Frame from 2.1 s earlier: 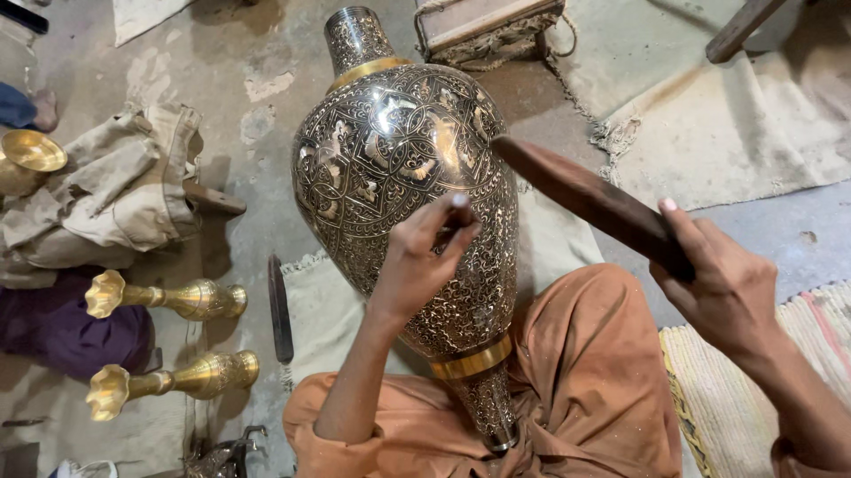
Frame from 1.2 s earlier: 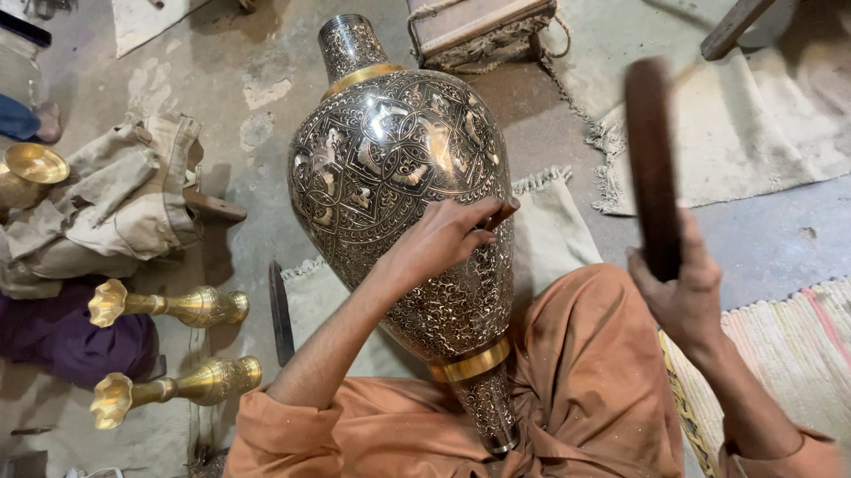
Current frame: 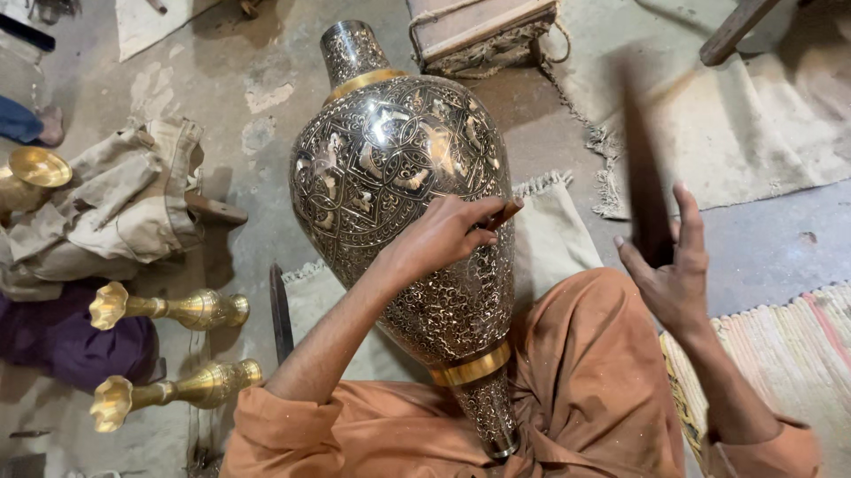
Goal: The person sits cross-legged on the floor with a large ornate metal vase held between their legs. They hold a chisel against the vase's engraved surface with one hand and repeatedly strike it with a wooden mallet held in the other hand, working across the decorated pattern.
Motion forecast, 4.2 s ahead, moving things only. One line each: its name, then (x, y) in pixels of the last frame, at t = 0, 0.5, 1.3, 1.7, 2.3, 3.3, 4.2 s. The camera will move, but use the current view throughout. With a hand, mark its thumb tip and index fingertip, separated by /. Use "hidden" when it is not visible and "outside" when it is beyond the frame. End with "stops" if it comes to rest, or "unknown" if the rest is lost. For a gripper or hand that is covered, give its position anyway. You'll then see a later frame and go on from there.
wooden mallet: (641, 162) (566, 208) (665, 170) (579, 203) (624, 197) (572, 213) (592, 229)
right hand: (623, 238)/(684, 182) (611, 256)/(623, 203) (624, 240)/(672, 187) (622, 254)/(631, 204) (617, 251)/(643, 197) (609, 262)/(617, 213) (620, 280)/(634, 224)

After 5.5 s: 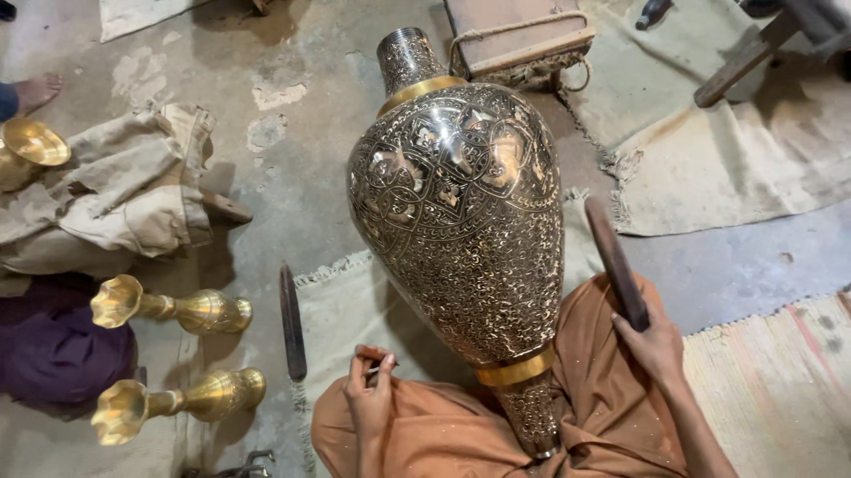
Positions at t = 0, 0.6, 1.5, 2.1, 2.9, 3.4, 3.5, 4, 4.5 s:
wooden mallet: (616, 263) (609, 265) (621, 277) (727, 178) (650, 194) (602, 237) (648, 219) (635, 262) (622, 258)
small chisel: (371, 357) (362, 378) (514, 235) (524, 248) (531, 241) (535, 240) (519, 229) (492, 211) (524, 227)
left hand: (390, 343)/(383, 338) (379, 368)/(368, 361) (523, 253)/(523, 220) (520, 260)/(521, 239) (522, 253)/(536, 231) (524, 250)/(540, 227) (522, 231)/(531, 219) (504, 231)/(502, 195) (524, 250)/(538, 220)
right hand: (598, 299)/(625, 273) (594, 299)/(618, 281) (608, 316)/(630, 299) (656, 236)/(686, 226) (631, 261)/(666, 213) (643, 278)/(644, 226) (642, 276)/(675, 220) (615, 310)/(640, 276) (611, 307)/(636, 262)

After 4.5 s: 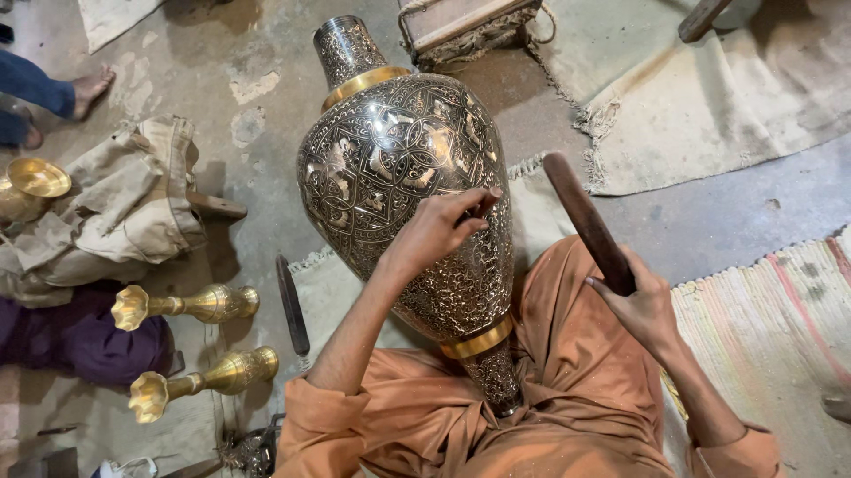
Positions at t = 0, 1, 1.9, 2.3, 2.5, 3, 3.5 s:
wooden mallet: (588, 223) (562, 189) (551, 222) (522, 216) (620, 129) (532, 200) (528, 197)
small chisel: (485, 203) (489, 204) (461, 244) stops
left hand: (488, 226)/(499, 195) (484, 217)/(496, 196) (470, 244)/(468, 227) (470, 244)/(468, 232) (468, 246)/(462, 230) (473, 240)/(467, 232) (472, 240)/(469, 227)
right hand: (578, 273)/(602, 226) (606, 237)/(607, 177) (636, 238)/(609, 204) (607, 227)/(579, 191) (593, 208)/(615, 176) (584, 220)/(597, 166) (587, 226)/(590, 178)

